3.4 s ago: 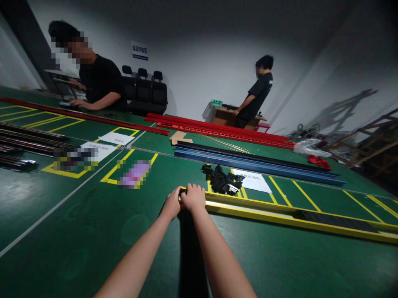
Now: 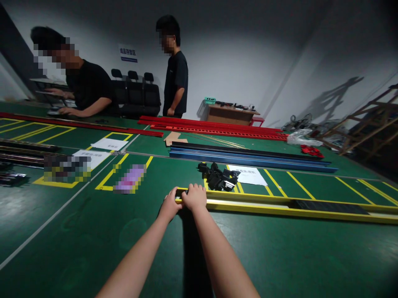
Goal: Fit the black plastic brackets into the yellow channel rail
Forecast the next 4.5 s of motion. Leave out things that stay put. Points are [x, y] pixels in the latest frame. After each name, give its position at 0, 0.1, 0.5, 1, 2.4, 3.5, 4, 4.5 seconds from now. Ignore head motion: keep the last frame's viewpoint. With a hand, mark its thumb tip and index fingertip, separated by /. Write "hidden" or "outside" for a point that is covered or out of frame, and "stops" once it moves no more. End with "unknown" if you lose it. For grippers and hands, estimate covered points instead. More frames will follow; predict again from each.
black plastic bracket: [184, 193] [184, 193] [185, 193] [185, 192] [186, 194] [187, 195] [195, 195] [194, 196]
right hand: [184, 192]/[190, 190] [182, 192]/[190, 190] [185, 192]/[190, 190] [186, 191]/[190, 190] [188, 191]/[190, 190] [189, 191]/[190, 190] [196, 191]/[197, 188] [199, 190]/[200, 189]

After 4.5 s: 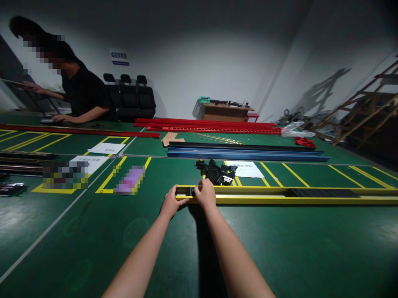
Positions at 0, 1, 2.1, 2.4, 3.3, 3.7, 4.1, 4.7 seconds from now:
right hand: [198, 186]/[199, 186] [187, 191]/[196, 189] [192, 188]/[196, 188] [189, 188]/[196, 188] [192, 189]/[195, 188] [191, 188]/[196, 188] [193, 190]/[196, 188] [189, 193]/[198, 187]

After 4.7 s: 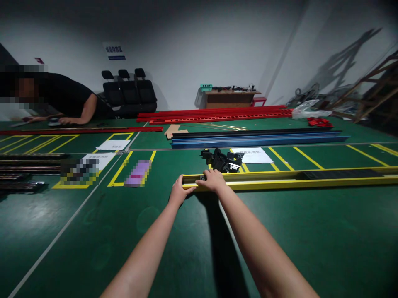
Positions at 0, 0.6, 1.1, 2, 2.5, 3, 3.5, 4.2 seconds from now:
right hand: [196, 182]/[204, 176] [200, 178]/[206, 176] [199, 181]/[206, 178] [201, 179]/[208, 176] [200, 179]/[208, 177] [203, 178]/[207, 176] stops

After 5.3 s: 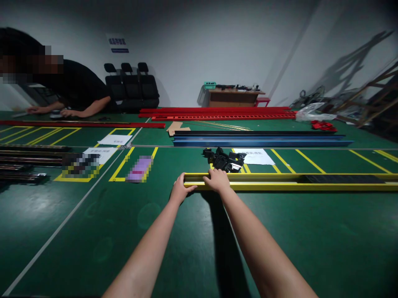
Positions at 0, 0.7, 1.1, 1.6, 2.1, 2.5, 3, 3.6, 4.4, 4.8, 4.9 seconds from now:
black plastic bracket: [209, 176] [213, 177] [213, 177] [213, 177] [214, 178] [214, 177] hidden hidden [217, 177] stops
right hand: [205, 176]/[210, 175] [209, 177]/[215, 174] [207, 177]/[215, 175] [208, 177]/[215, 175] [209, 177]/[215, 175] [211, 176]/[215, 174] [212, 176]/[215, 175] [212, 176]/[215, 175] [210, 179]/[217, 176] [214, 177]/[219, 175] [215, 177]/[220, 175]

